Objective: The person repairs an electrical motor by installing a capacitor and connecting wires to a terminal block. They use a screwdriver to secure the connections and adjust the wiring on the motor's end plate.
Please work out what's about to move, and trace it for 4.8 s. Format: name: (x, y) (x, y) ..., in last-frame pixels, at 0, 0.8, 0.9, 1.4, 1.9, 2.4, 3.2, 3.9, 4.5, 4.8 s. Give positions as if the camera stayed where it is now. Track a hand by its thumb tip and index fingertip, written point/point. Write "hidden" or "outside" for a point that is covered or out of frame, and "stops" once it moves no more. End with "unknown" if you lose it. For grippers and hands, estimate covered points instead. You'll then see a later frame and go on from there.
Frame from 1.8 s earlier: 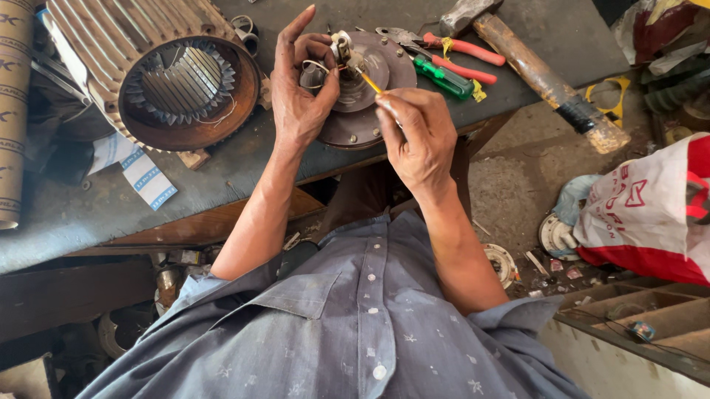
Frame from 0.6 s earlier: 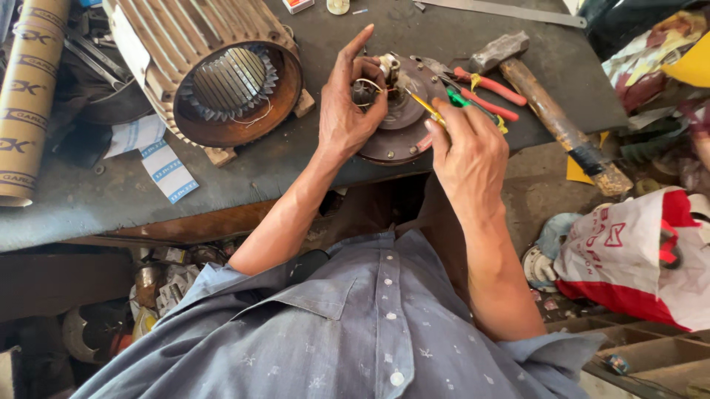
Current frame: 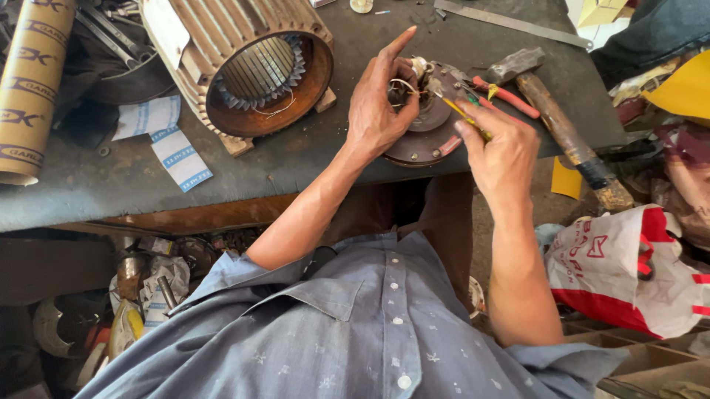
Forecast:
round brown fan motor with wiring: (424, 113) (412, 117) (414, 117) (415, 118) (417, 118) (420, 115) (428, 114) (429, 102) (434, 158) (426, 276)
yellow tester screwdriver: (464, 115) (457, 110) (456, 108) (455, 108) (460, 109) (466, 112) (447, 160) (467, 142) (470, 204) (468, 322)
left hand: (413, 93)/(408, 27) (412, 94)/(404, 31) (411, 93)/(403, 31) (414, 94)/(405, 32) (414, 94)/(407, 34) (417, 94)/(409, 32) (424, 76)/(418, 17) (445, 52)/outside (446, 106)/(457, 63) (433, 224)/(439, 186)
right hand: (458, 124)/(461, 103) (456, 120)/(453, 100) (458, 120)/(450, 100) (458, 119)/(450, 95) (466, 116)/(460, 92) (463, 116)/(458, 96) (431, 149)/(453, 106) (429, 137)/(472, 90) (433, 199)/(486, 164) (434, 315)/(485, 282)

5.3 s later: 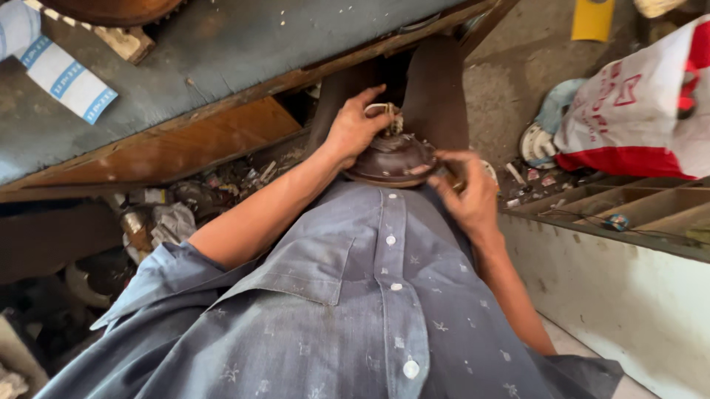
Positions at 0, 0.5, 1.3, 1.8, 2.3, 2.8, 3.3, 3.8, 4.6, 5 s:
round brown fan motor with wiring: (393, 157) (379, 148) stops
yellow tester screwdriver: (449, 174) (435, 130) (427, 132) (425, 134) (422, 123) (416, 119) stops
left hand: (393, 117)/(387, 86) (375, 108)/(379, 93) (377, 104)/(383, 95) stops
right hand: (430, 177)/(447, 157) (434, 138)/(433, 119) (426, 134)/(426, 122) (422, 135)/(423, 123) (418, 122)/(419, 110) (415, 126)/(415, 112) (414, 120)/(415, 110) (409, 124)/(408, 112) (413, 120)/(416, 108) (412, 122)/(416, 109)

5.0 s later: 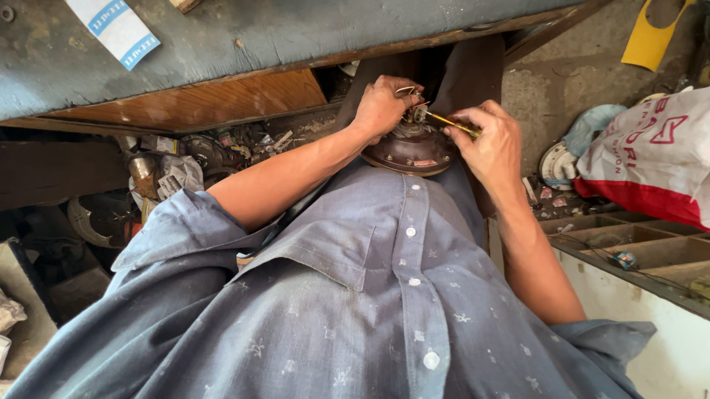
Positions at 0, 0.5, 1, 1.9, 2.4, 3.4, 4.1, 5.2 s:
yellow tester screwdriver: (454, 124) (447, 123) (452, 125) (440, 118) (443, 119) (442, 119) (442, 119) (430, 115)
right hand: (450, 130)/(457, 117) (449, 127)/(454, 116) (450, 130)/(454, 118) (447, 126)/(444, 116) (450, 128)/(447, 112) (446, 126)/(454, 120) (447, 128)/(452, 120) (425, 121)/(435, 116)

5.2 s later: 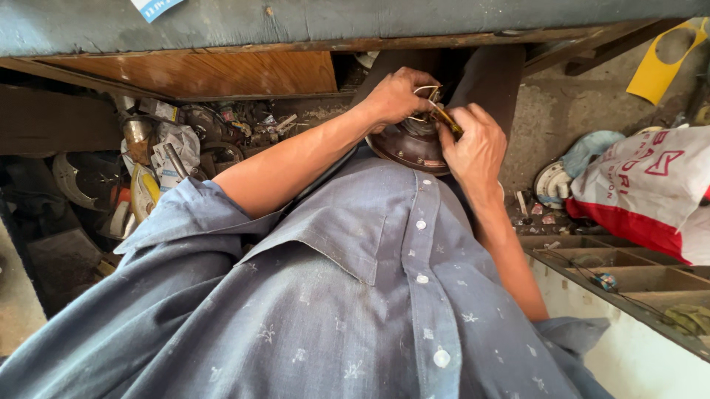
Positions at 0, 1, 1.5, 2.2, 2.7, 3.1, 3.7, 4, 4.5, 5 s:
yellow tester screwdriver: (446, 119) (448, 124) (443, 126) (437, 136) (440, 132) (453, 128) (449, 125) (454, 124) (453, 122) (448, 117)
right hand: (440, 124)/(451, 120) (442, 120)/(451, 85) (441, 123)/(446, 119) (442, 127)/(446, 123) (444, 126)/(448, 119) (444, 125)/(450, 117) (447, 122)/(449, 115) (446, 121)/(452, 112) (448, 122)/(456, 110) (449, 120)/(452, 106)

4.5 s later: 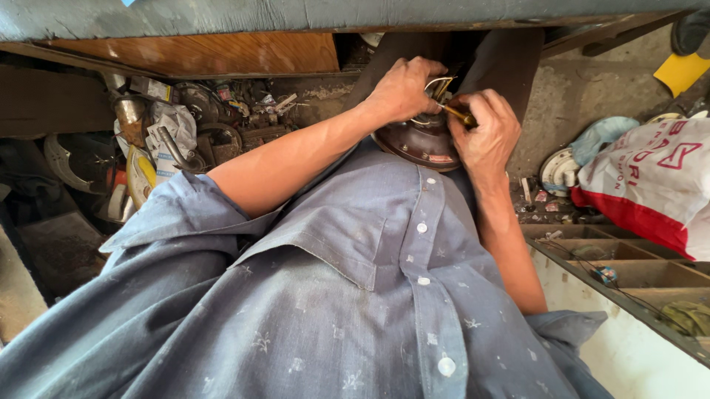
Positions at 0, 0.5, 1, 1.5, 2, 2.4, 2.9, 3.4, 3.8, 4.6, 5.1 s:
yellow tester screwdriver: (458, 114) (453, 110) (496, 107) (452, 102) (498, 103) (475, 127) (476, 126) (478, 119) (476, 119) (473, 117) (468, 112)
right hand: (453, 114)/(461, 103) (453, 113)/(457, 98) (474, 109)/(483, 96) (444, 103)/(454, 95) (496, 117)/(503, 95) (476, 134)/(477, 118) (478, 131)/(479, 115) (477, 118)/(479, 109) (468, 124)/(477, 112) (468, 124)/(473, 108) (470, 122)/(475, 113)

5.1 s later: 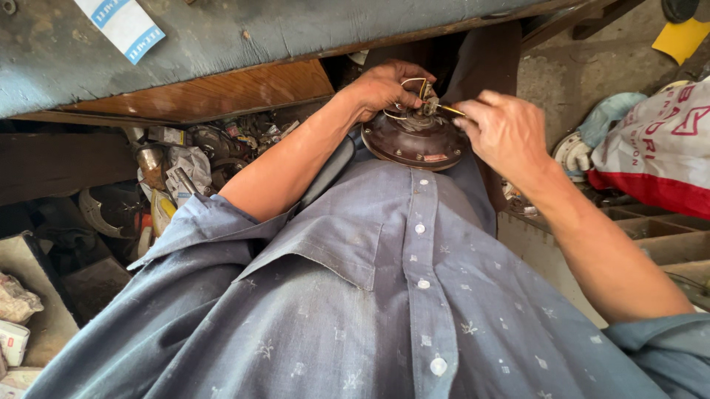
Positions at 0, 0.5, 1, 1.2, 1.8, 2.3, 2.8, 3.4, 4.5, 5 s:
yellow tester screwdriver: (455, 111) (458, 113) (457, 115) (450, 111) (461, 115) (460, 117) (445, 112) (450, 111) (453, 112) (472, 100)
left hand: (418, 106)/(434, 80) (418, 106)/(433, 80) (418, 106)/(433, 81) (419, 106)/(435, 82) (419, 106)/(434, 82) (419, 107)/(434, 82) (420, 107)/(435, 83) (419, 107)/(434, 82) (419, 107)/(435, 82) (417, 108)/(435, 61)
right hand: (457, 120)/(462, 111) (457, 122)/(462, 115) (460, 120)/(454, 114) (459, 118)/(461, 112) (457, 123)/(462, 112) (458, 124)/(462, 112) (458, 126)/(455, 110) (457, 112)/(448, 106) (462, 110)/(452, 106) (455, 111)/(458, 97)

